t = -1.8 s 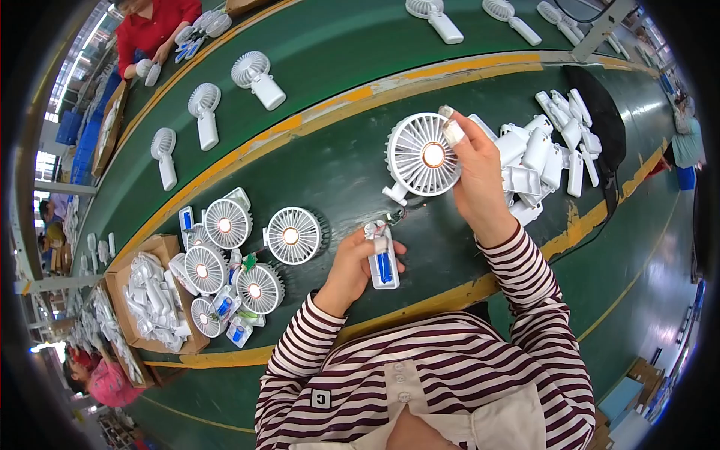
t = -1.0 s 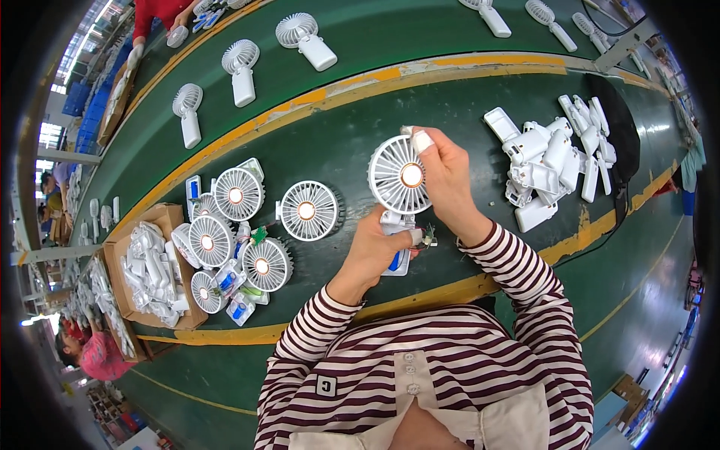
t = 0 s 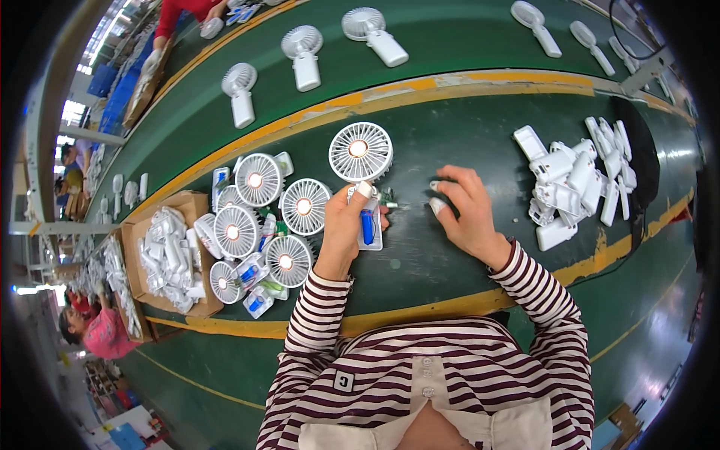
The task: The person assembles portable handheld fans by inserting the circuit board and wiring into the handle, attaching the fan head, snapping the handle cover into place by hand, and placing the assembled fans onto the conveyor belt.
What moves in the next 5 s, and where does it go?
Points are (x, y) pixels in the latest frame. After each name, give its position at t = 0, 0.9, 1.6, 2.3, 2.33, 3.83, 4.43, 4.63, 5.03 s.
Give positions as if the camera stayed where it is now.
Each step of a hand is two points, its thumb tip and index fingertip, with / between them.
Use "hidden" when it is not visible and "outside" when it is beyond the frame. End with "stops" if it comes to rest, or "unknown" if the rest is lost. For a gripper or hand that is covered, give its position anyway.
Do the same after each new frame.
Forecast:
white round fan head: (361, 153) (387, 165) (390, 156) (404, 169) (400, 169) (387, 172) (389, 172) stops
white fan handle with blue battery and circuit board: (368, 222) (394, 232) (402, 229) (405, 242) (406, 242) (401, 242) (407, 243) stops
left hand: (367, 184)/(376, 191) (384, 203)/(403, 200) (390, 197)/(409, 191) (397, 204)/(414, 205) (396, 204)/(413, 204) (380, 205)/(402, 201) (380, 206)/(399, 202) (396, 217)/(406, 213) (401, 224)/(409, 219)
right hand: (440, 202)/(441, 187) (414, 225)/(411, 214) (417, 230)/(414, 226) (427, 233)/(420, 223) (426, 233)/(419, 223) (421, 214)/(413, 210) (417, 224)/(415, 217) (417, 227)/(415, 220) (419, 226)/(420, 223)

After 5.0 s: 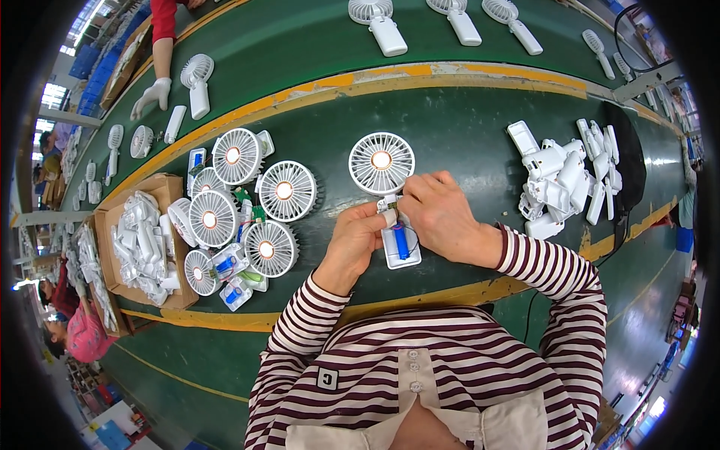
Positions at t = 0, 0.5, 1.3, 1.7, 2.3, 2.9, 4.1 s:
white round fan head: (381, 163) (382, 165) (366, 159) (368, 160) (371, 165) (357, 159) (397, 150)
white fan handle with blue battery and circuit board: (399, 236) (398, 236) (390, 224) (390, 225) (392, 226) (387, 235) (379, 224)
left hand: (391, 213)/(398, 208) (391, 207)/(400, 204) (386, 205)/(386, 190) (386, 207)/(386, 191) (389, 208)/(388, 191) (378, 210)/(383, 191) (397, 202)/(392, 187)
right hand: (410, 216)/(411, 213) (411, 215)/(413, 212) (425, 212)/(410, 185) (419, 211)/(411, 191) (401, 211)/(404, 214) (406, 209)/(408, 227) (414, 163)/(420, 130)

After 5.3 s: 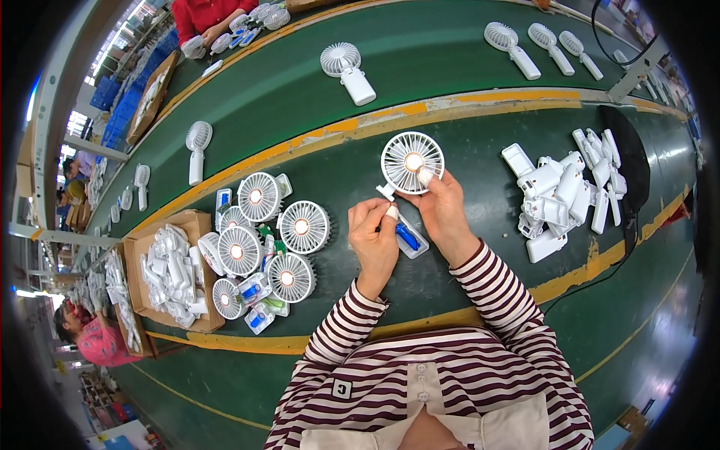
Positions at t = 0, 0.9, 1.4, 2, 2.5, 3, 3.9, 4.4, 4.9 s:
white round fan head: (413, 162) (423, 160) (432, 185) (438, 190) (421, 194) (409, 198) (388, 199) (391, 199) (384, 196)
white fan handle with blue battery and circuit board: (405, 233) (411, 223) (407, 257) (404, 277) (407, 263) (403, 264) (402, 262) (408, 262) (403, 257)
left hand: (392, 212)/(390, 204) (404, 229)/(371, 200) (413, 257)/(409, 239) (404, 261)/(411, 247) (415, 246)/(419, 235) (406, 244)/(412, 236) (392, 238)/(402, 229) (388, 229)/(403, 230) (400, 236)/(404, 228)
right hand: (426, 176)/(419, 160) (441, 163)/(422, 155) (453, 190)/(433, 176) (461, 201)/(444, 185) (438, 199)/(432, 177) (423, 198)/(413, 186) (417, 246)/(415, 238) (421, 244)/(414, 239) (427, 229)/(424, 219)

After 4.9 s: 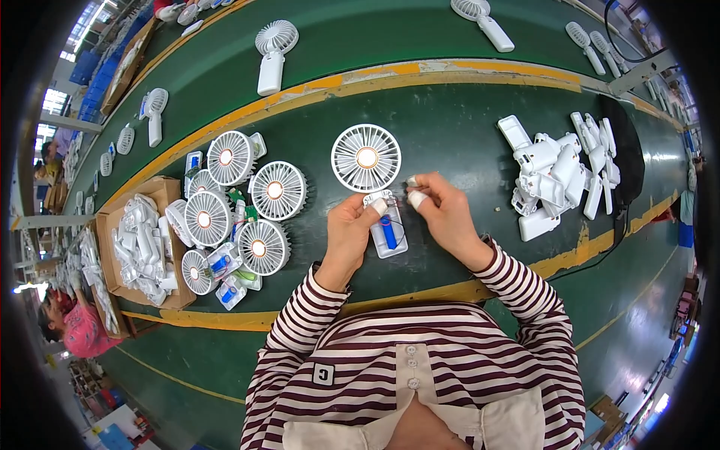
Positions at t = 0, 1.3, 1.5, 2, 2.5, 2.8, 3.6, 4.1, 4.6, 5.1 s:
white round fan head: (367, 159) (350, 149) (353, 149) (375, 150) (380, 131) (400, 111) (399, 111) (405, 104) stops
white fan handle with blue battery and circuit board: (386, 226) (378, 222) (378, 224) (393, 230) (379, 214) (378, 215) (400, 193) stops
left hand: (383, 203)/(388, 195) (367, 195)/(377, 187) (372, 199)/(379, 189) (391, 211)/(397, 191) (391, 199)/(390, 177) (386, 201)/(383, 171) (390, 174)/(387, 166) (387, 164)/(385, 159) (385, 152)/(384, 145) (390, 156)/(387, 149)
right hand: (413, 197)/(410, 186) (415, 210)/(410, 176) (416, 214)/(410, 178) (395, 171)/(398, 138) (394, 156)/(403, 124) (417, 131)/(410, 118) (424, 120)/(394, 112) (420, 122)/(396, 111) (409, 120)/(398, 103) (415, 119)/(407, 106)

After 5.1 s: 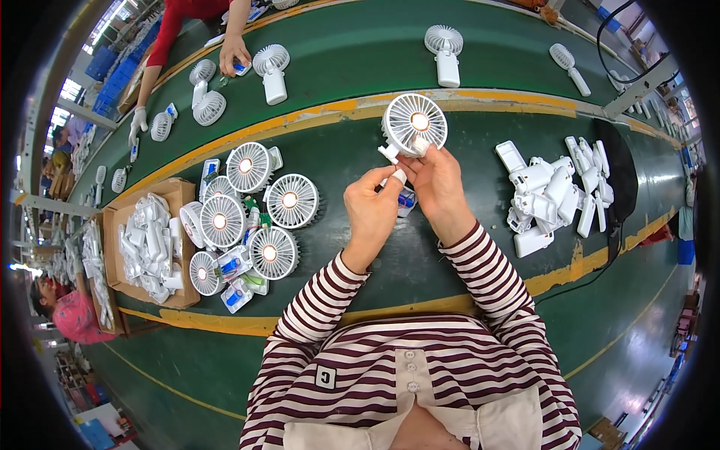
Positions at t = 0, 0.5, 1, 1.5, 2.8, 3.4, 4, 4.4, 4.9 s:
white round fan head: (414, 125) (410, 127) (411, 127) (358, 140) (365, 157) (376, 163) (369, 163) (375, 162) (378, 163)
white fan handle with blue battery and circuit board: (406, 200) (406, 200) (406, 200) hidden (404, 208) (422, 231) (417, 231) (420, 229) (406, 219)
left hand: (398, 175)/(395, 169) (398, 175)/(395, 171) (382, 171)/(396, 173) (369, 180)/(379, 178) (363, 192)/(379, 197) (370, 207)/(382, 207) stops
right hand: (421, 142)/(415, 131) (413, 147)/(413, 131) (424, 143)/(410, 136) (378, 196)/(381, 178) (391, 222)/(396, 190) (403, 216)/(397, 216) (405, 211)/(406, 212) (408, 208)/(407, 210) (420, 167)/(411, 165)

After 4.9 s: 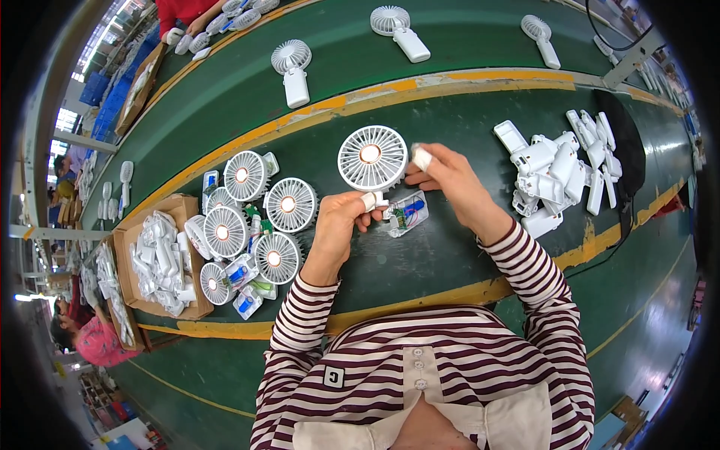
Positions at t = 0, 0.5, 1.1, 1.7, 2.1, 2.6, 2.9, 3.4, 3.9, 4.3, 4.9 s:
white round fan head: (372, 159) (400, 124) (408, 149) (398, 167) (391, 167) (383, 173) (385, 181) (375, 176) (361, 167) (363, 167) (341, 158)
white fan handle with blue battery and circuit board: (407, 214) (392, 203) (378, 236) (383, 236) (384, 237) (384, 241) (390, 248) (386, 242) (382, 225) (382, 224) (381, 216)
left hand: (369, 199)/(384, 205) (401, 217)/(395, 177) (364, 215)/(386, 208) (387, 225)/(395, 211) (389, 223)/(397, 213) (383, 221)/(393, 211) (386, 222)/(399, 214) (382, 216)/(392, 212) (379, 205)/(375, 188) (380, 204)/(376, 188) (368, 195)/(369, 180)
right hand: (416, 159)/(408, 157) (424, 133)/(399, 131) (429, 167)/(419, 140) (414, 177)/(407, 150) (407, 176)/(396, 160) (400, 177)/(390, 170) (402, 183)/(393, 168) (399, 178)/(397, 160) (393, 203)/(395, 203) (398, 201)/(396, 206) (401, 201)/(398, 200)

